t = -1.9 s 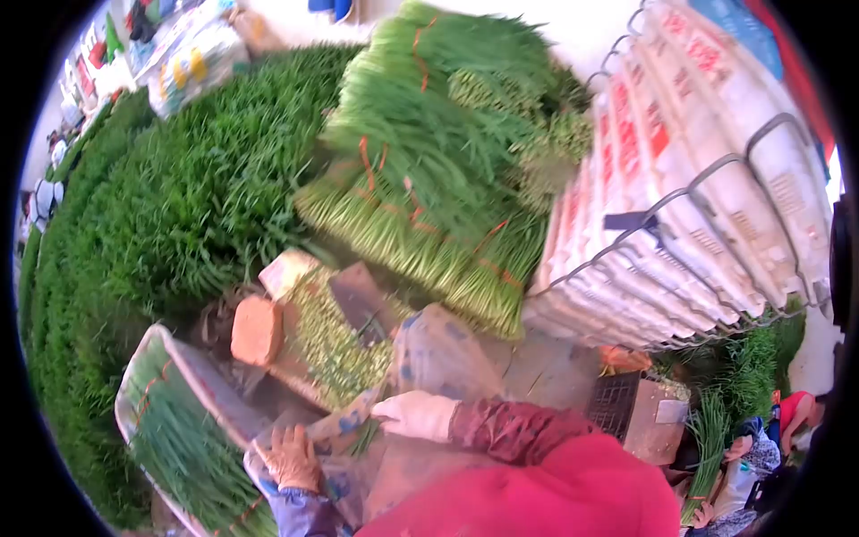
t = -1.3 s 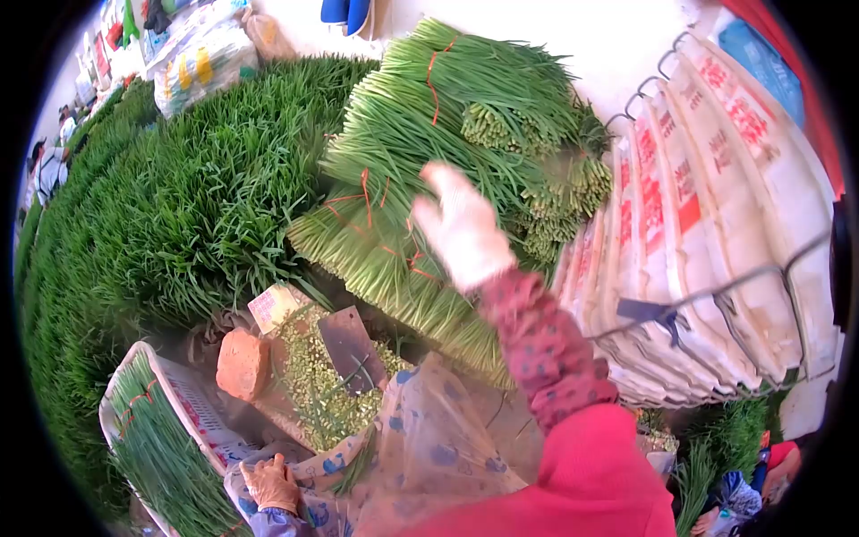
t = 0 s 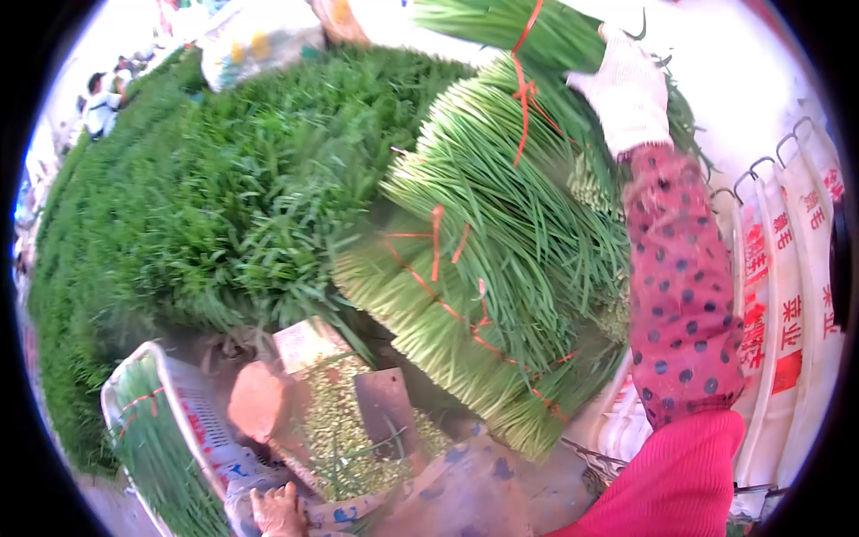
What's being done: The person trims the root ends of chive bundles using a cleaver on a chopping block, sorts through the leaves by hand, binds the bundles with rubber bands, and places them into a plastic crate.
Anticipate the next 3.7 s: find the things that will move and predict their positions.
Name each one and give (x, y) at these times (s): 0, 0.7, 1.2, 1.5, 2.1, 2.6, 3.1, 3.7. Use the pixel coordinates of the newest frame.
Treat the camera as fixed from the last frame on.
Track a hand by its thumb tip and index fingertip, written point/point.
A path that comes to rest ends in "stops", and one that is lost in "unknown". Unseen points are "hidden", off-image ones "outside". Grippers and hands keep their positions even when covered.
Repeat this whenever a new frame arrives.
tied bundle of chives: (553, 32) (164, 460) (218, 469) (266, 448) (274, 450) (267, 450) (275, 449) (246, 455)
cleaver with wooden handle: (387, 416) (387, 416) (387, 416) (388, 415) (371, 412) (368, 439) (364, 429) (368, 409)
left hand: (303, 501)/(292, 487) outside/(119, 486) (252, 472)/(233, 446) (298, 457)/(286, 412) (356, 462)/(322, 402) (356, 453)/(325, 405) (351, 448)/(332, 410) (317, 432)/(315, 399)
right hand: (576, 73)/(606, 28) (245, 536)/(198, 519) (411, 530)/(416, 523) (412, 475)/(425, 456) (387, 459)/(400, 450) (393, 497)/(405, 490) (392, 483)/(402, 476) (384, 456)/(390, 446)

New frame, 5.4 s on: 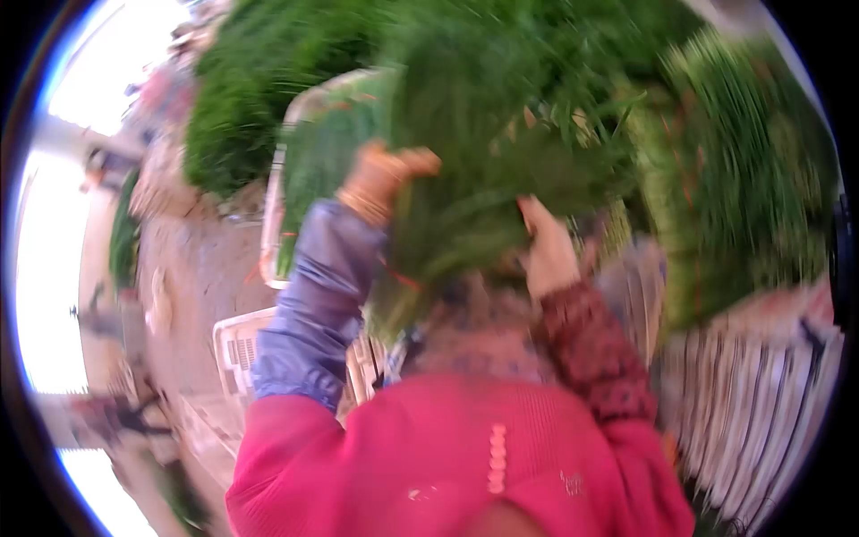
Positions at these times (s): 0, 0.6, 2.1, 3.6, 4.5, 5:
tied bundle of chives: (456, 195) (446, 176) (467, 204) (455, 207) (450, 201) (443, 208)
left hand: (424, 168)/(427, 155) (409, 138)/(411, 120) (431, 208)/(436, 187) (418, 193)/(414, 173) (409, 183)/(412, 168) (405, 181)/(407, 168)
right hand: (529, 198)/(515, 201) (519, 219)/(500, 208) (593, 189)/(581, 186) (482, 278)/(489, 259) (460, 263)/(480, 239) (476, 249)/(487, 226)

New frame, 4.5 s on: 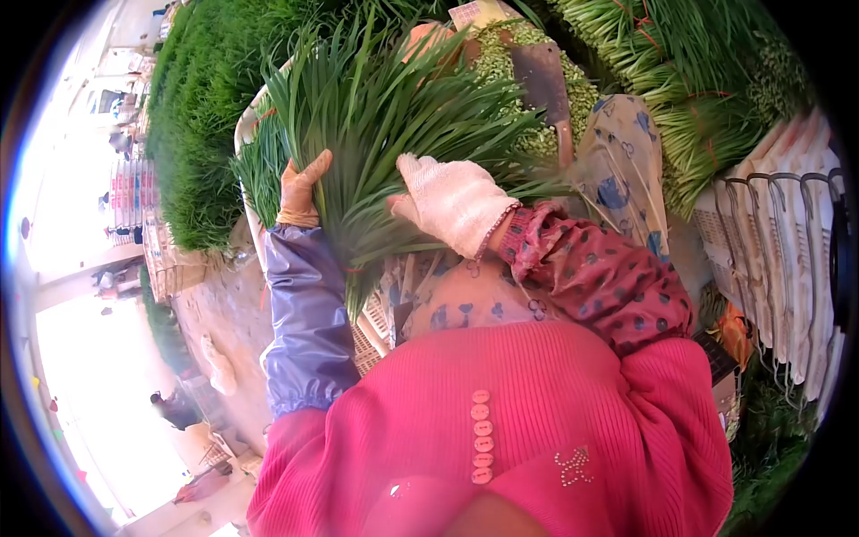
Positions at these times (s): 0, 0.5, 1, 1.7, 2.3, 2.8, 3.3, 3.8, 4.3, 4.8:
tied bundle of chives: (369, 150) (371, 160) (372, 160) (379, 158) (381, 159) (394, 154) (343, 160) (352, 163) (367, 165) (436, 135)
left hand: (326, 154)/(327, 138) (323, 154)/(325, 141) (334, 152)/(335, 137) (350, 158)/(343, 144) (351, 159)/(336, 146) (343, 155)/(345, 148) (290, 163)/(287, 149) (311, 141)/(311, 135) (321, 137)/(323, 128) (438, 229)/(415, 162)
right hand: (398, 206)/(414, 172) (417, 183)/(424, 155) (407, 159)/(419, 155) (409, 154)/(410, 151) (408, 165)/(411, 156) (502, 64)/(513, 43) (436, 188)/(401, 145) (358, 221)/(372, 219) (366, 306)/(366, 302) (449, 149)/(439, 145)

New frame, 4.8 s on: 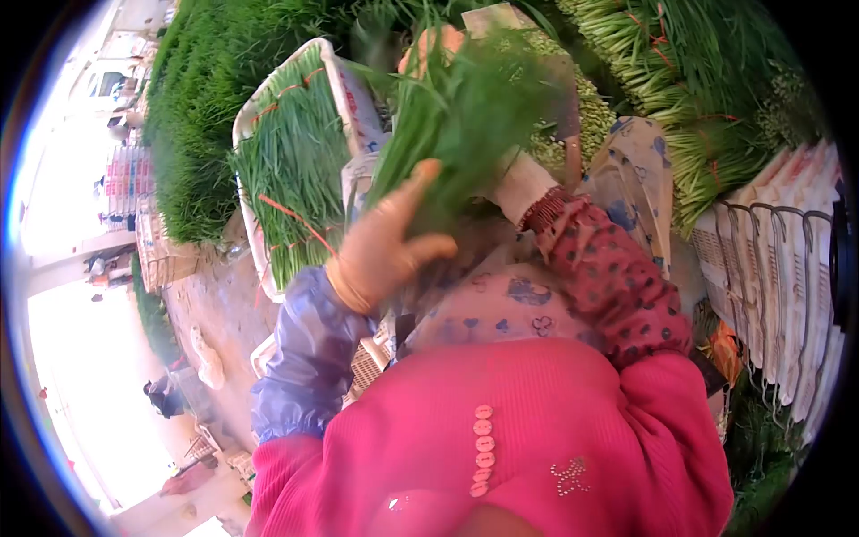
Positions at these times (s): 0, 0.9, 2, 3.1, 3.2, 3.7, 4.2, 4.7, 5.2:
tied bundle of chives: (450, 148) (479, 197) (467, 214) (464, 220) (455, 219) (435, 237) (390, 197) (421, 185) (415, 200)
left hand: (447, 247)/(427, 175) (447, 152)/(445, 142) (427, 147)/(430, 136) (414, 318)/(388, 260) (414, 333)/(391, 259) (375, 332)/(348, 252) (339, 328)/(312, 269) (403, 228)/(349, 145) (417, 235)/(357, 147)
right hand: (462, 163)/(450, 157) (656, 76)/(656, 59) (536, 192)/(520, 162) (395, 328)/(398, 319) (387, 328)/(382, 321) (493, 202)/(481, 184) (446, 220)/(419, 185) (498, 235)/(477, 184) (431, 163)/(454, 160)

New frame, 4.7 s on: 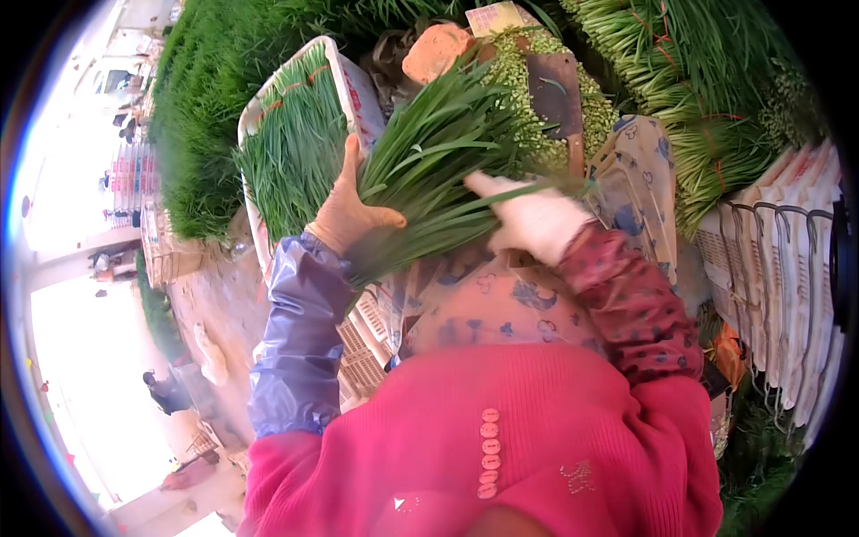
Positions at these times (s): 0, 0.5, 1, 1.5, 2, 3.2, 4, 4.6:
tied bundle of chives: (423, 181) (417, 196) (439, 194) (444, 188) (430, 185) (430, 176) (424, 179) (430, 174)
left hand: (404, 224)/(352, 142) (418, 231)/(359, 143) (437, 241)/(370, 157) (440, 234)/(379, 153) (404, 157)/(391, 142) (410, 165)/(382, 135) (412, 165)/(397, 148) (414, 164)/(399, 149)
right hand: (499, 231)/(479, 180) (431, 159)/(455, 156) (492, 116)/(492, 111) (487, 95)/(483, 104) (469, 256)/(470, 225) (442, 194)/(451, 182) (434, 194)/(431, 178) (430, 204)/(416, 196)

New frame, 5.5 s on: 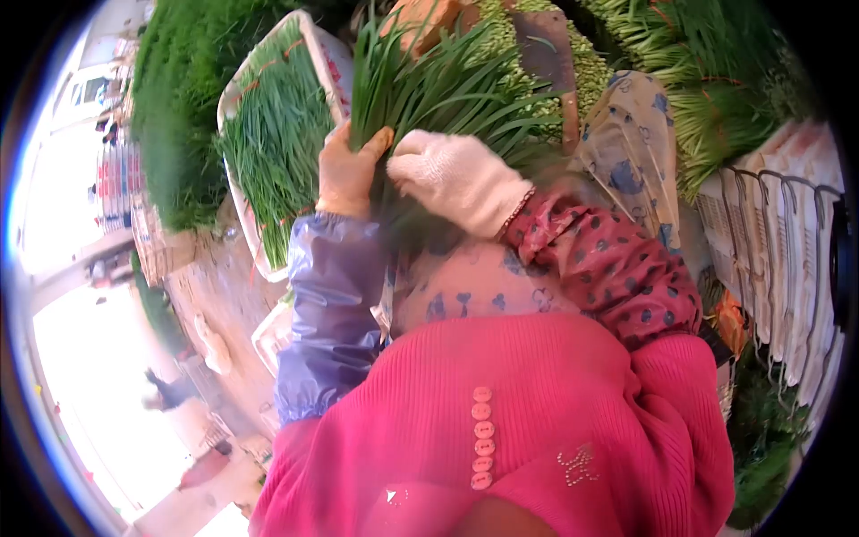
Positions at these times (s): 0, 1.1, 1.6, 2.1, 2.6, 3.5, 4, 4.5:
tied bundle of chives: (409, 128) (405, 150) (405, 154) (392, 139) (402, 151) (413, 138) (404, 160) (402, 164)
left hand: (384, 131)/(373, 122) (378, 120)/(372, 112) (375, 125)/(368, 115) (364, 121)/(361, 113) (377, 120)/(370, 113) (395, 111)/(387, 100) (398, 112)/(384, 101) (413, 120)/(391, 108)
right hand: (406, 182)/(400, 176) (475, 204)/(452, 154) (497, 180)/(483, 111) (416, 200)/(415, 187) (424, 125)/(417, 119) (393, 265)/(388, 259) (424, 182)/(427, 181) (435, 213)/(424, 212)

